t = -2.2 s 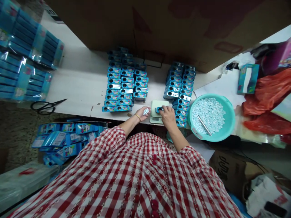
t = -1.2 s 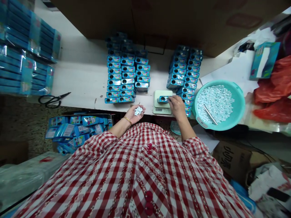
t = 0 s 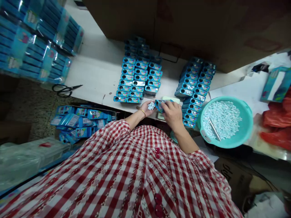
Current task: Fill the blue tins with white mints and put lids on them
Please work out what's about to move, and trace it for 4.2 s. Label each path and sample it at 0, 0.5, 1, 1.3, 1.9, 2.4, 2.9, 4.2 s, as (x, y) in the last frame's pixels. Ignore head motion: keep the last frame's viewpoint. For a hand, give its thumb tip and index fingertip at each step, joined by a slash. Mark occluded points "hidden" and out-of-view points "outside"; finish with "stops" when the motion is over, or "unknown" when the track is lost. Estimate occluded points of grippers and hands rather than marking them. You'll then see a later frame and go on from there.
blue mint tin: (161, 106) (161, 104) (165, 104) (170, 106) (171, 107) (171, 107) (171, 107) (168, 107)
handful of white mints: (151, 106) (153, 105) (154, 105) (155, 104) (144, 112) (145, 112) (147, 112) (153, 106)
right hand: (164, 109)/(161, 103) (157, 110)/(152, 105) (161, 109)/(156, 104) (172, 109)/(173, 103) (190, 117)/(192, 112) (197, 114)/(197, 112) (176, 114)/(182, 107) (169, 110)/(171, 105)

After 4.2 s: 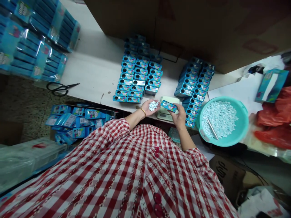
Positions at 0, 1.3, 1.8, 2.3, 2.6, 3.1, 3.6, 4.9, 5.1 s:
blue mint tin: (169, 107) (171, 106) (171, 106) (171, 106) (171, 106) (171, 106) (170, 106) (149, 94) (149, 94)
blue mint tin: (184, 93) (184, 93) (184, 93) (184, 93) (184, 93) (184, 93) (184, 93) (169, 107) (170, 106)
handful of white mints: (153, 105) (142, 119) (146, 115) (143, 117) (143, 117) (145, 116) (140, 115) stops
left hand: (154, 101)/(157, 100) (145, 114)/(146, 114) (147, 111)/(149, 111) (146, 112)/(147, 112) (146, 112)/(148, 112) (146, 112)/(149, 112) (141, 110)/(143, 109) stops
right hand: (170, 110)/(172, 105) (146, 120)/(144, 119) (173, 107)/(171, 104) (144, 122)/(142, 121) (145, 122)/(143, 121) (170, 108)/(169, 105) (171, 110)/(173, 103) (169, 109)/(167, 108) (183, 108)/(181, 104)

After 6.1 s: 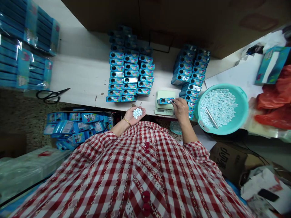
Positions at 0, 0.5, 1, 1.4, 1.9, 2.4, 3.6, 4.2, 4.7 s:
blue mint tin: (166, 101) (158, 101) (144, 99) (142, 98) stops
blue mint tin: (181, 79) (181, 79) (181, 79) (181, 79) (181, 79) (181, 79) (177, 82) (166, 101) (166, 102)
handful of white mints: (137, 113) (136, 113) (130, 109) (127, 112) (116, 117) (126, 114) (140, 114) stops
left hand: (137, 108)/(140, 107) (136, 108)/(138, 107) (129, 105)/(131, 104) (126, 107)/(129, 105) (115, 112)/(116, 110) (126, 108)/(128, 107) (140, 109)/(143, 108) stops
right hand: (172, 102)/(171, 100) (161, 104)/(161, 98) (147, 101)/(147, 96) (136, 98)/(133, 95) (123, 87)/(121, 88) (165, 86)/(162, 84) (180, 83)/(177, 84) (167, 101)/(162, 100) (173, 100)/(169, 98)

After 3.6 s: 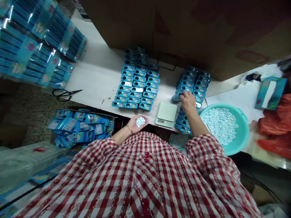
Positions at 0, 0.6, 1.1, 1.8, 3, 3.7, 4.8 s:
blue mint tin: (179, 96) (167, 113) (167, 113) (167, 114) (168, 114) (168, 114) hidden
left hand: (141, 116)/(144, 116) (143, 116)/(146, 117) (143, 117)/(146, 117) (144, 117)/(148, 116) (145, 120)/(150, 120) (147, 121)/(149, 123) unknown
right hand: (181, 98)/(178, 98) (168, 113)/(163, 111) (173, 112)/(169, 110) (171, 116)/(170, 111) (145, 128)/(143, 127) (140, 129)/(139, 126) (184, 136)/(183, 132)

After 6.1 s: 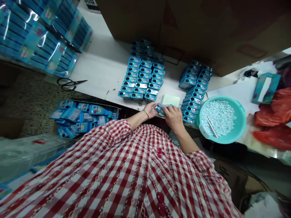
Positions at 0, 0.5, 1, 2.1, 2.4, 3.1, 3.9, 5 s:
blue mint tin: (162, 110) (172, 105) (172, 105) (174, 96) (172, 60) (162, 56) hidden hidden
blue mint tin: (188, 83) (188, 83) (188, 83) (188, 83) (188, 83) (187, 84) (174, 102) (174, 104)
small handful of white mints: hidden (152, 110) (148, 116) (145, 113) (138, 114) (140, 109) (151, 114) hidden
left hand: (156, 103)/(161, 102) (152, 105)/(156, 104) (147, 111)/(150, 109) (143, 108)/(147, 106) (136, 109)/(138, 107) (138, 105)/(141, 103) (150, 108)/(153, 107) (151, 113)/(157, 113)
right hand: (165, 113)/(162, 108) (173, 107)/(175, 103) (193, 109)/(196, 104) (175, 95)/(174, 90) (177, 62)/(176, 57) (185, 85)/(186, 82) (177, 102)/(174, 104) (153, 122)/(151, 122)

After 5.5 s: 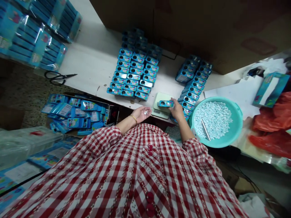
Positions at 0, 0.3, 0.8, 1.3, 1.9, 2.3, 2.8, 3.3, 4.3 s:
blue mint tin: (165, 104) (155, 104) (159, 99) (163, 103) (167, 103) (164, 103) (165, 103) (165, 103) (158, 105)
small handful of white mints: (145, 113) (148, 109) (151, 103) (155, 105) (151, 105) (142, 111) (137, 119) (138, 119) (148, 104)
left hand: (145, 107)/(149, 107) (149, 97)/(153, 97) (152, 97)/(154, 95) (158, 99)/(160, 97) (153, 100)/(156, 98) (144, 106)/(148, 105) (142, 114)/(147, 113) (144, 115)/(148, 113) (150, 99)/(153, 98)
right hand: (169, 107)/(171, 99) (156, 107)/(154, 103) (154, 105)/(151, 102) (161, 108)/(157, 103) (168, 106)/(169, 100) (164, 108)/(167, 100) (142, 121)/(141, 120) (142, 121)/(140, 121) (158, 110)/(154, 103)

